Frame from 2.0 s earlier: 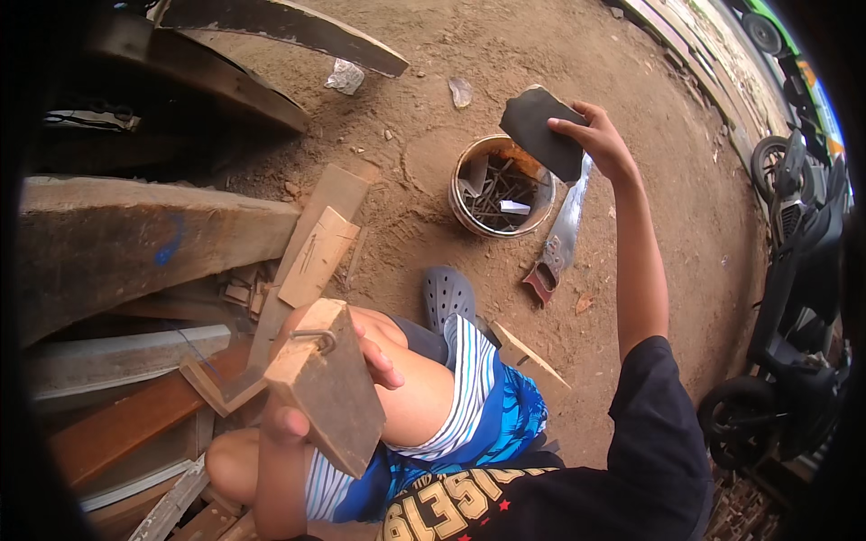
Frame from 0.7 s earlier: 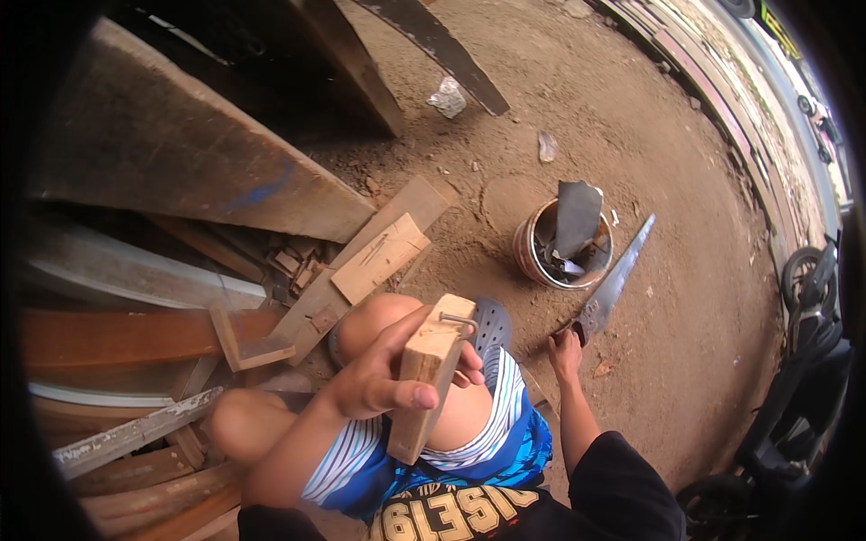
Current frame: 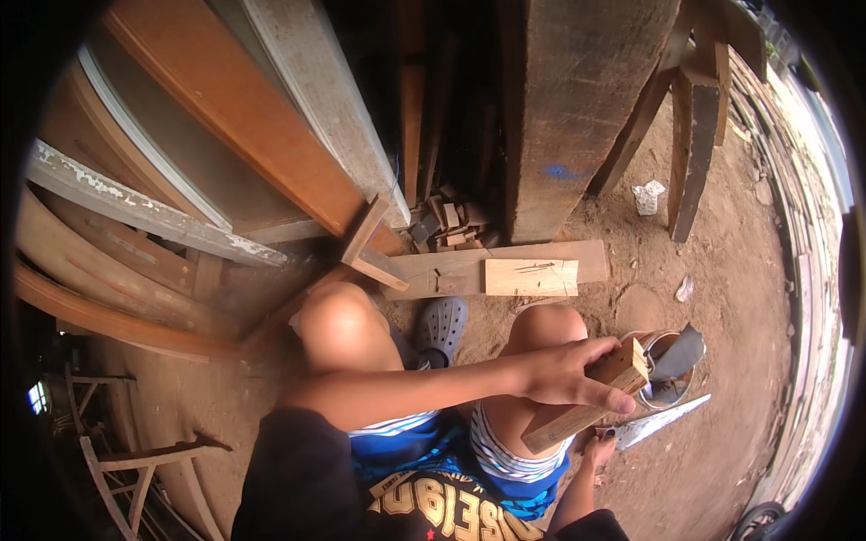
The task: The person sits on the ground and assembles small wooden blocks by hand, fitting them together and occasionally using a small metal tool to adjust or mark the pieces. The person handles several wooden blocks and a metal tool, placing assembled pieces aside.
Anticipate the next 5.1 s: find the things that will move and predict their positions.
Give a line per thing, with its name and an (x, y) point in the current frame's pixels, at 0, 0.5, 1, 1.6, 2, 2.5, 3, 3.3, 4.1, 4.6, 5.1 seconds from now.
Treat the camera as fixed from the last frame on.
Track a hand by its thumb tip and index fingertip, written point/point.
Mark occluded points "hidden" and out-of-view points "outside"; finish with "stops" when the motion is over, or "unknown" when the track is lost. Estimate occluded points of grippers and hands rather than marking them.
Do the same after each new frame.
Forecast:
wooden block with a bent nail: (590, 394) (590, 388) (582, 325) (545, 347) (538, 340) (541, 355) (529, 375) (534, 374) (574, 361) (528, 348) (511, 278)
hand saw: (647, 426) (641, 429) (721, 414) (717, 346) (683, 324) stops
plain wooden block: hidden hidden hidden hidden hidden hidden hidden (476, 217) (484, 225) (603, 282) (565, 290)
left hand: (626, 410)/(623, 365) (628, 403)/(620, 353) (595, 370)/(570, 276) (563, 387)/(539, 290) (561, 373)/(533, 286) (546, 407)/(535, 302) (529, 430)/(529, 326) (530, 433)/(529, 308) (565, 409)/(561, 309) (522, 384)/(524, 312) (512, 300)/(517, 254)
right hand: (594, 434)/(603, 434) (613, 431)/(616, 433) (715, 442)/(699, 452) (710, 367)/(714, 376) (652, 401)/(656, 407) (697, 349)/(704, 353) (474, 259)/(481, 248) (469, 246)/(471, 221) (505, 209)/(484, 205) (628, 262)/(597, 259) (564, 307)/(574, 294)

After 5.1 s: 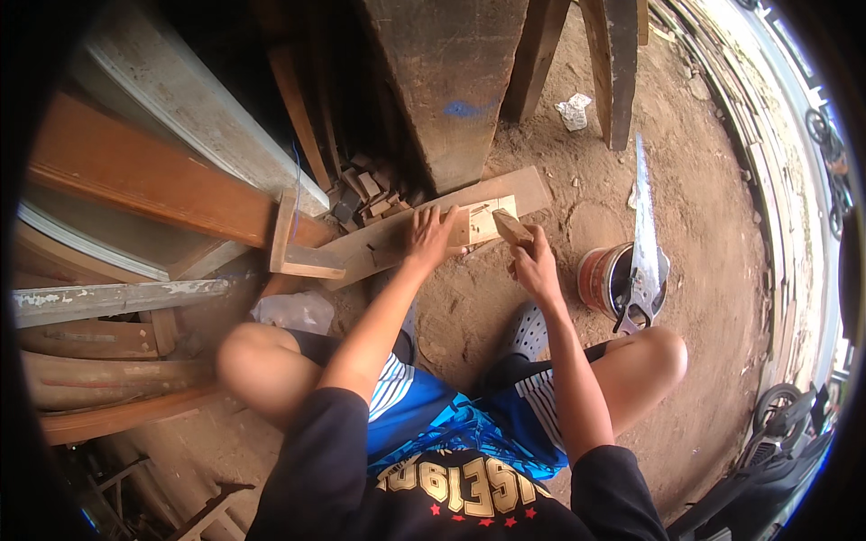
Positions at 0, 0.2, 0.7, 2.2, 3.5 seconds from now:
wooden block with a bent nail: (453, 229) (457, 230) (458, 232) (446, 205) (458, 231)
plain wooden block: (513, 229) (520, 214) (513, 233) (520, 216) (659, 284)
left hand: (460, 251)/(453, 203) (466, 255)/(449, 198) (464, 258)/(444, 206) (468, 241)/(415, 178) (475, 267)/(427, 198)
right hand: (516, 247)/(523, 230) (527, 229)/(522, 224) (511, 251)/(501, 258) (533, 254)/(531, 243) (590, 287)/(598, 283)

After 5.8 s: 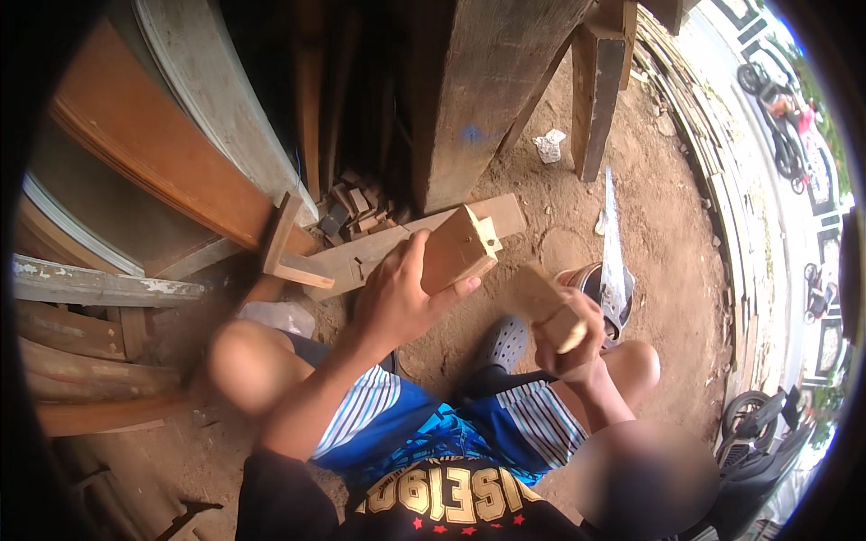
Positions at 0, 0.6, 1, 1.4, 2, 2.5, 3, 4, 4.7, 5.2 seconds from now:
wooden block with a bent nail: (456, 250) (464, 261) (468, 268) (480, 275) (471, 274) (481, 288) (490, 295) (435, 265) stops
plain wooden block: (547, 307) (555, 300) (558, 297) (579, 278) (561, 266) (577, 283) (577, 296) (492, 271) (486, 290) (465, 314)
left hand: (476, 280)/(430, 230) (485, 303)/(455, 239) (489, 319)/(446, 236) (502, 323)/(452, 235) (483, 315)/(447, 229) (486, 332)/(460, 244) (499, 340)/(472, 252) (418, 301)/(441, 241) (414, 304)/(435, 236) (411, 297)/(436, 235)
right hand: (526, 322)/(562, 288) (553, 330)/(574, 294) (551, 326)/(575, 292) (558, 313)/(586, 284) (570, 301)/(581, 270) (591, 316)/(591, 273) (598, 328)/(596, 280) (498, 287)/(487, 281) (490, 294)/(480, 290) (478, 317)/(478, 317)

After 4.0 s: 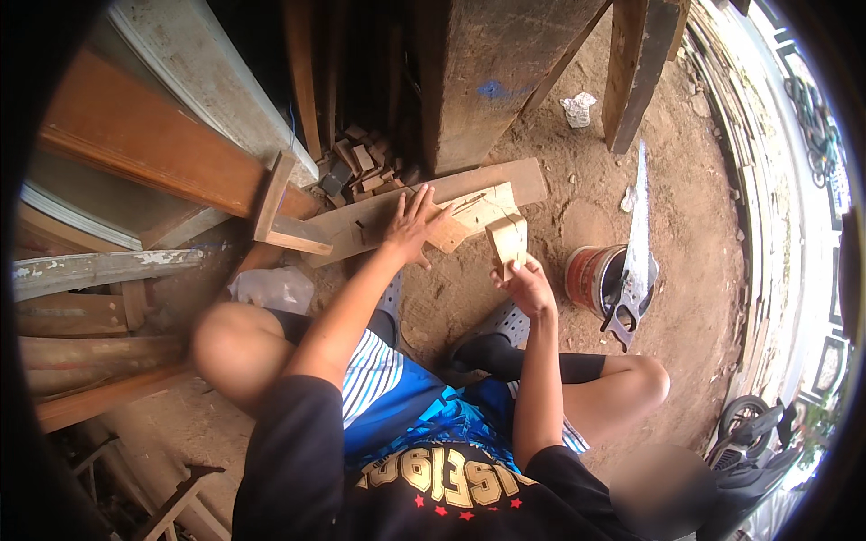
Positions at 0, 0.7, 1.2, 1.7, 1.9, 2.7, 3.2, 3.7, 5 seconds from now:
plain wooden block: (507, 243) (502, 254) (479, 279) (485, 257) (498, 241) (492, 252) (481, 239) (489, 252) (495, 262)
left hand: (425, 269)/(453, 204) (420, 271)/(445, 199) (417, 264)/(447, 197) (416, 260)/(439, 201) (416, 255)/(438, 202) (416, 253)/(445, 190) (413, 254)/(443, 191) (418, 259)/(448, 195) (421, 252)/(449, 193)
right hand: (513, 262)/(501, 254) (503, 267)/(493, 261) (488, 288)/(489, 288) (495, 274)/(491, 276) (500, 262)/(494, 265) (502, 267)/(506, 273) (501, 265)/(498, 260) (502, 274)/(508, 270) (522, 274)/(504, 279)

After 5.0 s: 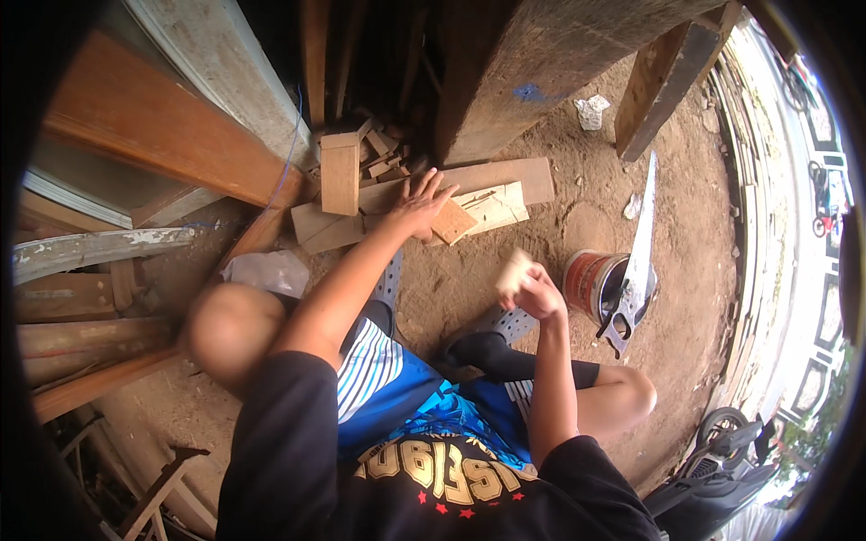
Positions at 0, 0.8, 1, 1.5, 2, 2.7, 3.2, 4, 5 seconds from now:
wooden block with a bent nail: (451, 220) (452, 222) (445, 223) (447, 221) (449, 223) (446, 218) (471, 182) (517, 263) (534, 287)
plain wooden block: (514, 277) (493, 256) (508, 249) (529, 256) (486, 272) (533, 241) (482, 196) stops
short pale wooden board: (489, 208) (489, 208) (489, 208) (489, 208) (489, 208) (489, 208) (470, 228) hidden (447, 368)
left hand: (421, 245)/(454, 186) (425, 249)/(460, 191) (418, 245)/(449, 186) (421, 249)/(450, 176) (426, 252)/(455, 176) (432, 244)/(446, 185) (492, 241)/(461, 173) (534, 359)/(510, 261) (533, 358)/(524, 295)
right hand: (526, 278)/(507, 281) (507, 272)/(512, 274) (528, 269)/(521, 272) (534, 270)/(520, 263) (495, 283)/(495, 283) (537, 260)/(529, 262) (478, 214)/(479, 216) (567, 276)/(565, 274) (579, 310)/(590, 305)

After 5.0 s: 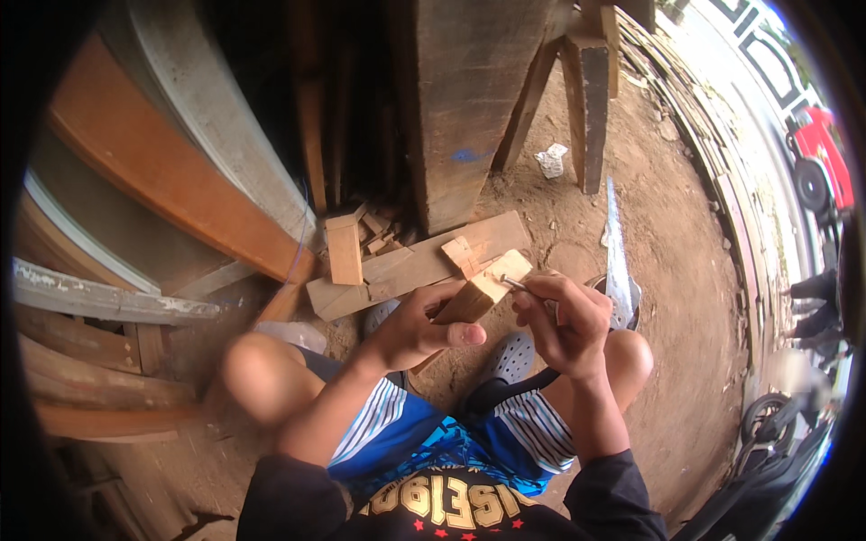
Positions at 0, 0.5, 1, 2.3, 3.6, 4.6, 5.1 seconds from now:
wooden block with a bent nail: (482, 288) (451, 273) (464, 275) (464, 303) (453, 296) (460, 290) (461, 294)
left hand: (483, 333)/(484, 304) (463, 321)/(452, 271) (465, 316)/(464, 291) (469, 354)/(448, 269) (450, 342)/(448, 296) (457, 336)/(453, 289) (460, 344)/(447, 279)
right hand: (518, 295)/(523, 288) (497, 277)/(489, 285) (505, 288)/(503, 286) (509, 304)/(499, 316) (493, 310)/(488, 305) (493, 302)/(487, 306) (498, 299)/(494, 312)

